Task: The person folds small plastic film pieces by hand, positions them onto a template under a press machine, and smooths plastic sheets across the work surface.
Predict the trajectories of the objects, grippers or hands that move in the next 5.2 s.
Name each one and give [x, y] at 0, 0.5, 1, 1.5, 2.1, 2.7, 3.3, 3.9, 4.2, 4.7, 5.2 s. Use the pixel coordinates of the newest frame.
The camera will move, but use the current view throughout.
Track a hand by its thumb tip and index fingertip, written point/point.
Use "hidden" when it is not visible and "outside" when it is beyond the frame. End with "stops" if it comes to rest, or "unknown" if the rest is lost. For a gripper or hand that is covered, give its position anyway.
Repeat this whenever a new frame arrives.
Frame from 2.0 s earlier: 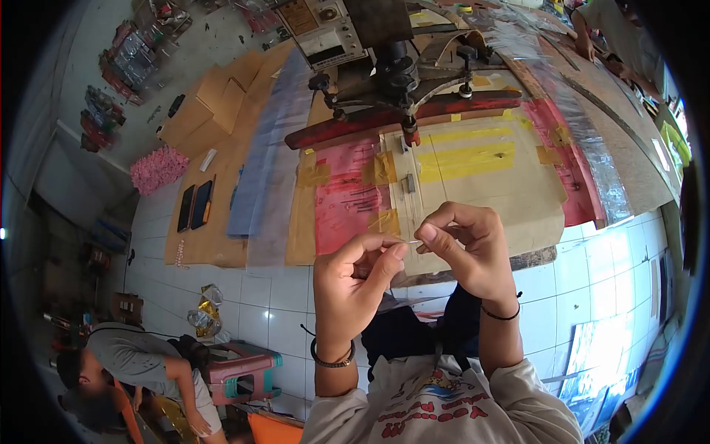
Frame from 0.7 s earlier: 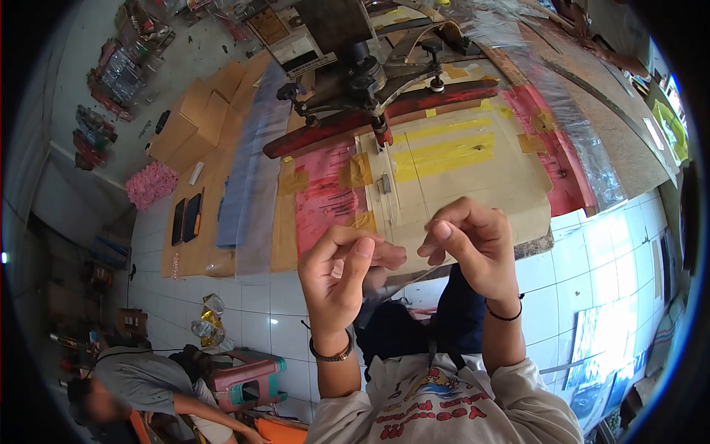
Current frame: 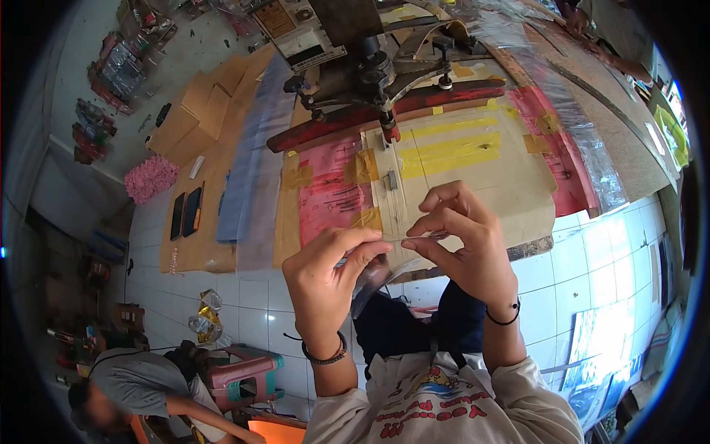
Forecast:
clear plastic film sheet: [388, 277] [390, 269] [385, 263] [391, 262] [519, 242] [548, 202] [429, 197] [418, 187] [417, 179] [418, 172] [415, 171]
left hand: [379, 243]/[370, 232] [384, 242]/[380, 232] [366, 230]/[370, 226] [374, 228]/[350, 190] [464, 308]/[472, 287] [415, 305]/[410, 301] [433, 212]/[418, 173] [415, 194]/[408, 157] [418, 186]/[409, 150] [418, 190]/[408, 152] [423, 195]/[409, 152]
right hand: [410, 246]/[415, 229] [407, 246]/[414, 234] [405, 227]/[400, 222] [404, 236]/[399, 222] [564, 200]/[570, 185] [585, 85]/[578, 49] [442, 190]/[429, 166] [426, 161]/[417, 141] [429, 154]/[423, 142] [425, 157]/[423, 135] [422, 155]/[421, 128]

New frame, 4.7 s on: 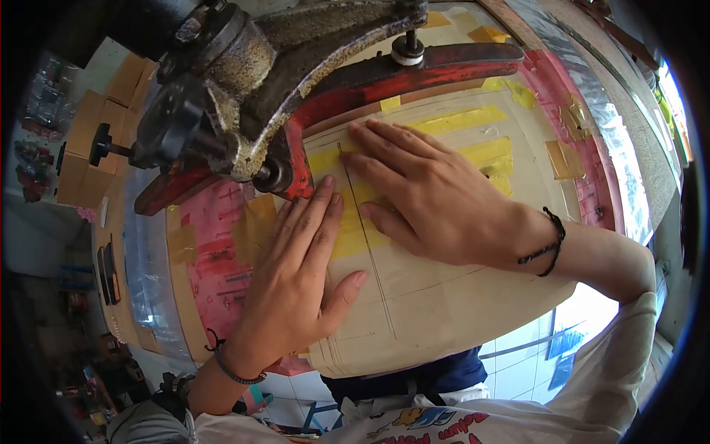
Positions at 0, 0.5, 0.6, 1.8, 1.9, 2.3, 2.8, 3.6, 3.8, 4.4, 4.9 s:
left hand: [357, 274]/[334, 199] [367, 284]/[335, 200] [368, 285]/[334, 201] [368, 281]/[335, 199] [365, 277]/[335, 197] [366, 280]/[339, 199] [309, 297]/[292, 221] [336, 296]/[272, 201] [337, 296]/[273, 202] [336, 290]/[275, 200] [337, 289]/[302, 202]
right hand: [367, 208]/[361, 155] [361, 204]/[356, 140] [367, 214]/[361, 158] [382, 210]/[355, 166] [382, 209]/[355, 164] [367, 207]/[349, 167] [365, 226]/[349, 178] [365, 246]/[336, 191] [365, 246]/[336, 192] [365, 239]/[334, 184] [363, 243]/[333, 184]

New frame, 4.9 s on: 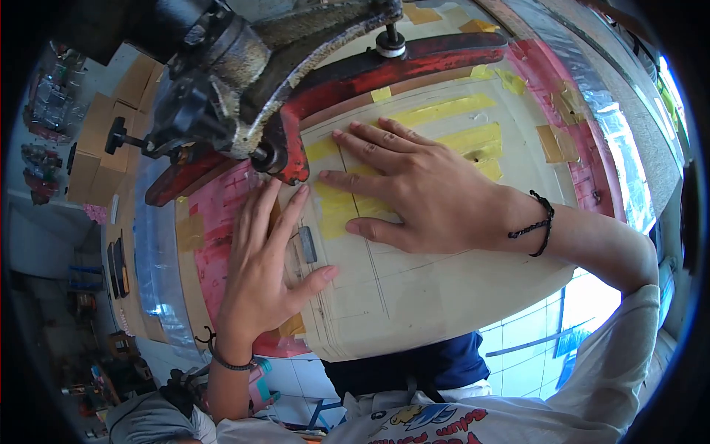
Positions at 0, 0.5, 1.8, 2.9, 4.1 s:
right hand: [356, 224]/[328, 170] [352, 222]/[330, 173] [351, 221]/[334, 171] [355, 192]/[347, 157] [359, 202]/[344, 158]

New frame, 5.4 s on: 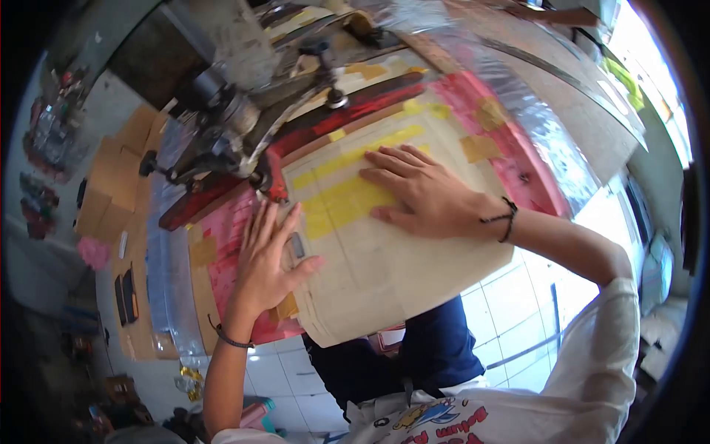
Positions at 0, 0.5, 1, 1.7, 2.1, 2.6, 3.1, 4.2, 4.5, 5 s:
right hand: [384, 208]/[372, 166] [528, 139]/[533, 111] [549, 126]/[549, 112] [506, 126]/[510, 121] [474, 102]/[489, 105] [473, 89]/[480, 81] [472, 90]/[473, 92] [482, 93]/[479, 90] stops

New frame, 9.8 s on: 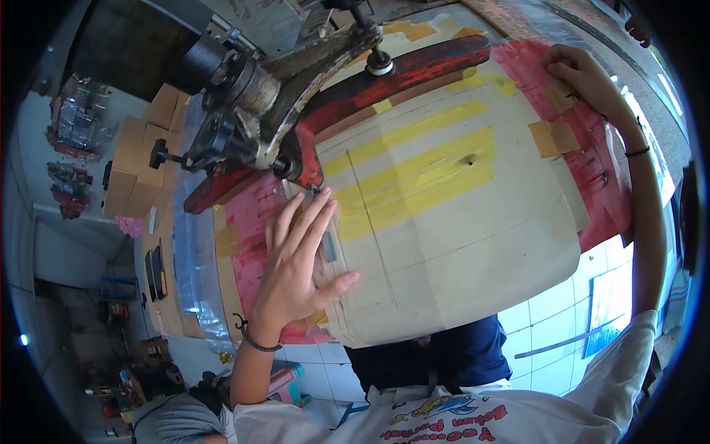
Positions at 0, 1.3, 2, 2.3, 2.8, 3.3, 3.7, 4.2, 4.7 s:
red sheet with taped beige paper template: [415, 211] [430, 206] [429, 208] [425, 209] [422, 211] stops
left hand: [356, 274]/[332, 205] [364, 287]/[344, 211] unknown

